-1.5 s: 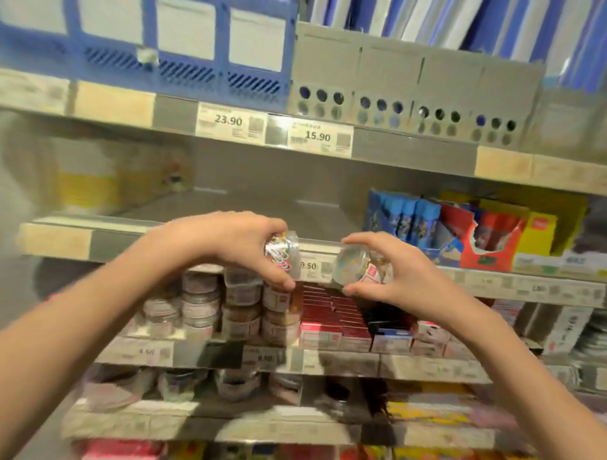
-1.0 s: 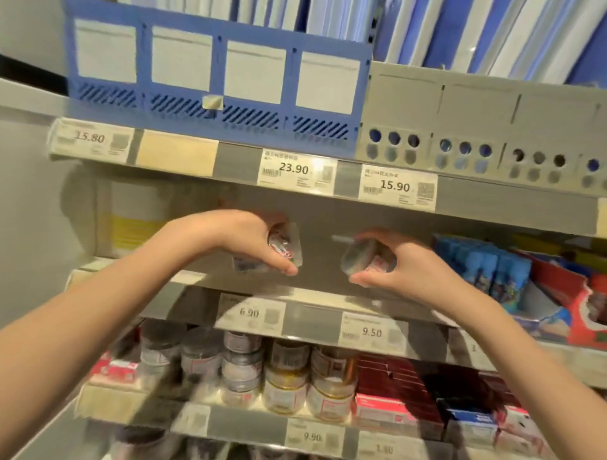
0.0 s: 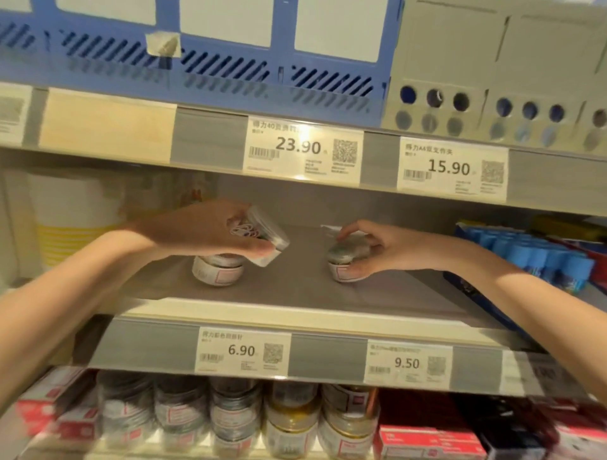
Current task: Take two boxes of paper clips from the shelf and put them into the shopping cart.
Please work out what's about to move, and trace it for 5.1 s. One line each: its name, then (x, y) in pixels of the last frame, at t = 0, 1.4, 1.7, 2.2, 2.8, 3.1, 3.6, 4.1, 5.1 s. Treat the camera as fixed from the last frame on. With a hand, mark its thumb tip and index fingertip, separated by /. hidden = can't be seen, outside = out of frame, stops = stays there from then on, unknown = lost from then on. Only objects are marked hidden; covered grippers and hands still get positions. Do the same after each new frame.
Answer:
clear round tub of coloured paper clips: (349, 259) (322, 257) (305, 253) (298, 252) (268, 256) (251, 254) (226, 249) (219, 246) (201, 237)
clear round tub of coloured paper clips: (260, 235) (299, 273) (279, 263) (272, 261) (239, 264) (221, 263) (197, 259) (190, 257) (172, 244)
clear round tub of coloured paper clips: (218, 267) (213, 268) (218, 271) (220, 270) (177, 274) (148, 272) (141, 268) stops
left hand: (279, 260)/(280, 236) (228, 266)/(232, 252) (209, 261)/(232, 250) (209, 246)/(229, 243) (181, 270)/(186, 247) (146, 269)/(135, 274) (127, 261)/(125, 253) (99, 260)/(109, 267) (102, 261)/(106, 272)
right hand: (344, 274)/(333, 243) (327, 279)/(300, 252) (307, 271)/(280, 240) (301, 272)/(271, 235) (266, 281)/(237, 236) (250, 282)/(221, 236) (223, 276)/(196, 231) (226, 276)/(198, 235) (217, 261)/(188, 221)

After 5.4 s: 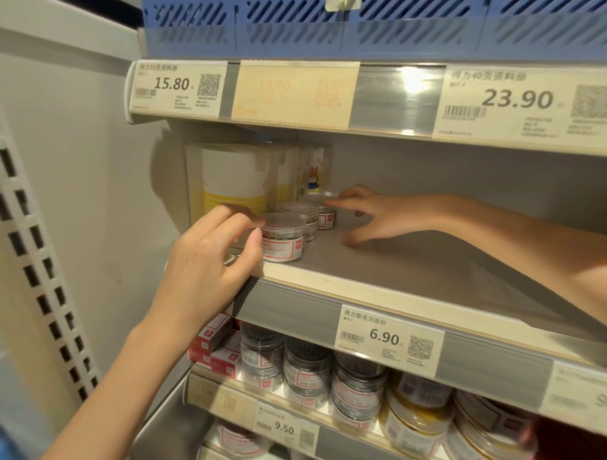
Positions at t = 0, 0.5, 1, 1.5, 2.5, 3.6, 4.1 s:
clear round tub of coloured paper clips: (280, 237) (280, 237) (280, 237) (275, 238) (308, 241) hidden hidden
left hand: (255, 226)/(256, 234) (252, 225)/(258, 229) (247, 225)/(247, 220) (242, 233)/(247, 239) (317, 254)/(309, 224) unknown
right hand: (341, 239)/(320, 199) (335, 238)/(316, 195) (339, 244)/(312, 197) (287, 243)/(273, 219) (352, 254)/(348, 211) unknown

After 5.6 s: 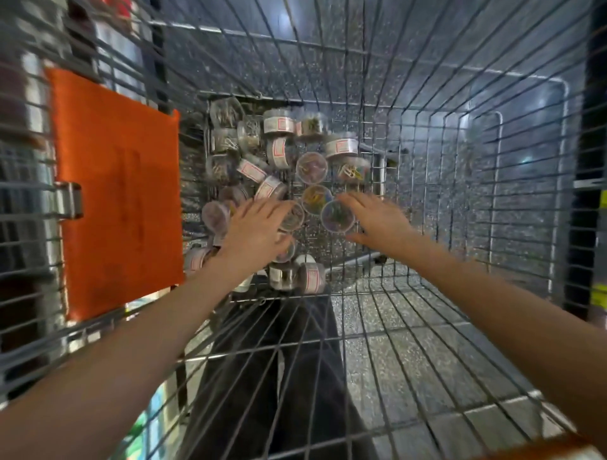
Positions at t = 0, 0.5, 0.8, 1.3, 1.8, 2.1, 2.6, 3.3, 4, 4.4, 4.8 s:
clear round tub of coloured paper clips: (338, 216) (332, 219) (318, 224) (290, 225) (279, 236) (276, 243) (274, 243) hidden hidden hidden hidden
clear round tub of silver paper clips: hidden hidden (346, 206) (346, 206) (346, 206) (344, 209) (342, 209) (314, 220) (290, 223) (266, 230) (266, 226)
left hand: (292, 230)/(293, 194) (289, 247)/(295, 195) (289, 250)/(292, 196) (297, 245)/(284, 196) (285, 259)/(276, 207) (286, 260)/(280, 217) (286, 244)/(277, 199) (307, 251)/(294, 191) (303, 240)/(287, 199) (287, 247)/(261, 207) (284, 242)/(272, 193)
right hand: (341, 237)/(337, 191) (333, 237)/(330, 195) (327, 243)/(315, 203) (298, 247)/(288, 199) (336, 237)/(329, 195) (341, 228)/(339, 188) (344, 224)/(339, 190) (317, 238)/(308, 205) (298, 246)/(291, 204) (316, 225)/(312, 190) (316, 221)/(310, 186)

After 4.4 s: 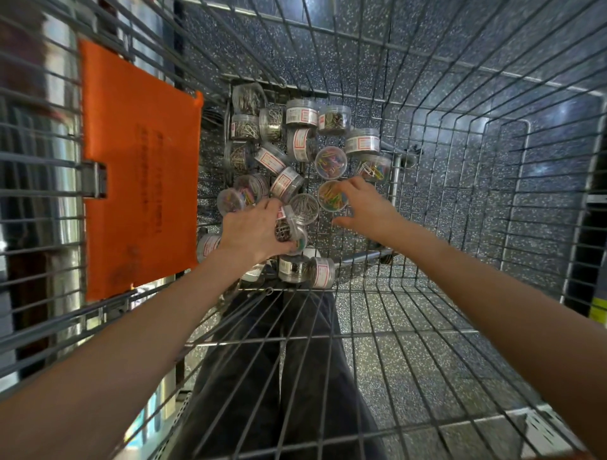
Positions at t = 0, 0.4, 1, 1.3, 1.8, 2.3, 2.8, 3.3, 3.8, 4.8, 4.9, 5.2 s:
clear round tub of silver paper clips: (285, 224) (286, 220) (281, 225) (279, 225) (260, 216) (147, 231) outside hidden hidden hidden hidden hidden
clear round tub of yellow, orange and green paper clips: (333, 196) (332, 196) (332, 198) (335, 196) (323, 185) (258, 182) (60, 391) hidden hidden hidden hidden hidden
left hand: (300, 241)/(277, 198) (299, 236)/(290, 185) (297, 241)/(284, 196) (295, 239)/(284, 192) (288, 232)/(264, 175) (223, 244)/(176, 147) outside unknown
right hand: (331, 221)/(330, 186) (331, 217)/(327, 180) (332, 220)/(330, 180) (335, 215)/(334, 175) (323, 207)/(316, 155) (258, 216)/(224, 127) (94, 422)/outside unknown

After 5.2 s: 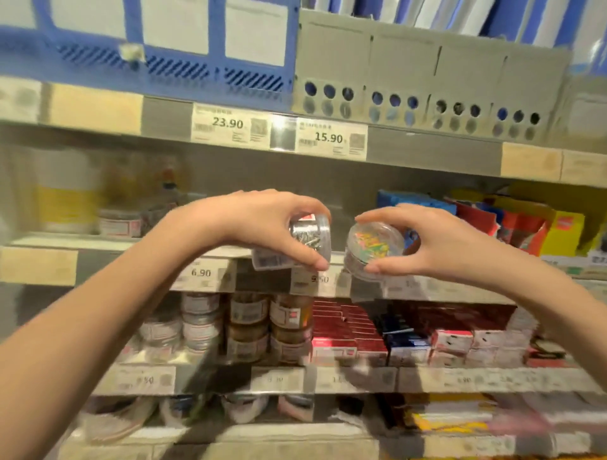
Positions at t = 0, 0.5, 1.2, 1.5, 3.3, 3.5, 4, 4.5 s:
clear round tub of coloured paper clips: (272, 257) (246, 234) (235, 228) (235, 229) (224, 219) (225, 227) (224, 222) (224, 222)
clear round tub of silver paper clips: (310, 238) (277, 220) (267, 221) (276, 221) (272, 236) (272, 236) (272, 236) (304, 239)
clear round tub of yellow, orange and green paper clips: (374, 250) (334, 227) (328, 228) (329, 229) (308, 224) (301, 223) stops
left hand: (335, 268)/(338, 218) (281, 241)/(260, 233) (282, 237)/(290, 214) (289, 231)/(286, 213) (245, 246)/(266, 206) (244, 238)/(258, 201) (239, 227)/(255, 209) (299, 234)/(310, 224)
right hand: (366, 266)/(347, 217) (324, 236)/(323, 202) (320, 232)/(319, 210) (322, 231)/(318, 214) (314, 233)/(299, 207) (308, 233)/(292, 206) (299, 230)/(280, 212) (349, 222)/(331, 206)

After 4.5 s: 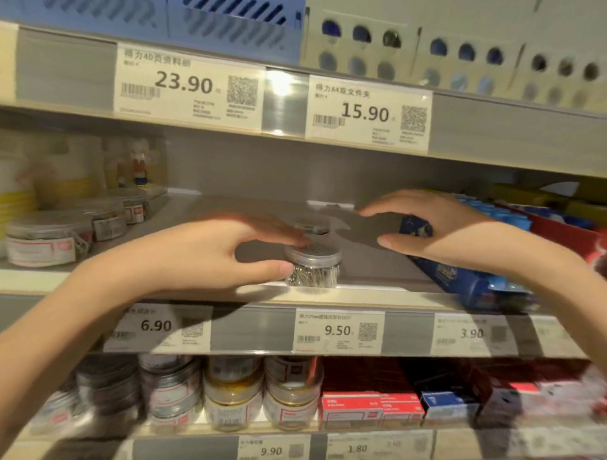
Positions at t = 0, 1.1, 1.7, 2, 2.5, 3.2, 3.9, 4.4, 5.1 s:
clear round tub of coloured paper clips: (200, 236) (200, 236) (200, 236) (200, 236) (200, 236) (195, 238) (177, 223) (140, 171) (123, 179)
clear round tub of silver paper clips: (313, 266) (423, 278) (418, 276) (422, 277) (426, 284) (426, 284) hidden hidden hidden
left hand: (309, 270)/(324, 247) (428, 308)/(459, 258) (404, 327)/(423, 262) (362, 320)/(366, 281) (250, 311)/(285, 260) (145, 279)/(149, 275) (120, 261)/(131, 269) (126, 261)/(134, 270) (123, 258)/(137, 269)
right hand: (376, 239)/(351, 215) (471, 309)/(466, 263) (475, 310)/(448, 265) (471, 292)/(442, 264) (330, 254)/(312, 236) (208, 242)/(185, 217) (179, 233)/(155, 201) (133, 178)/(120, 155) (111, 184)/(108, 160)

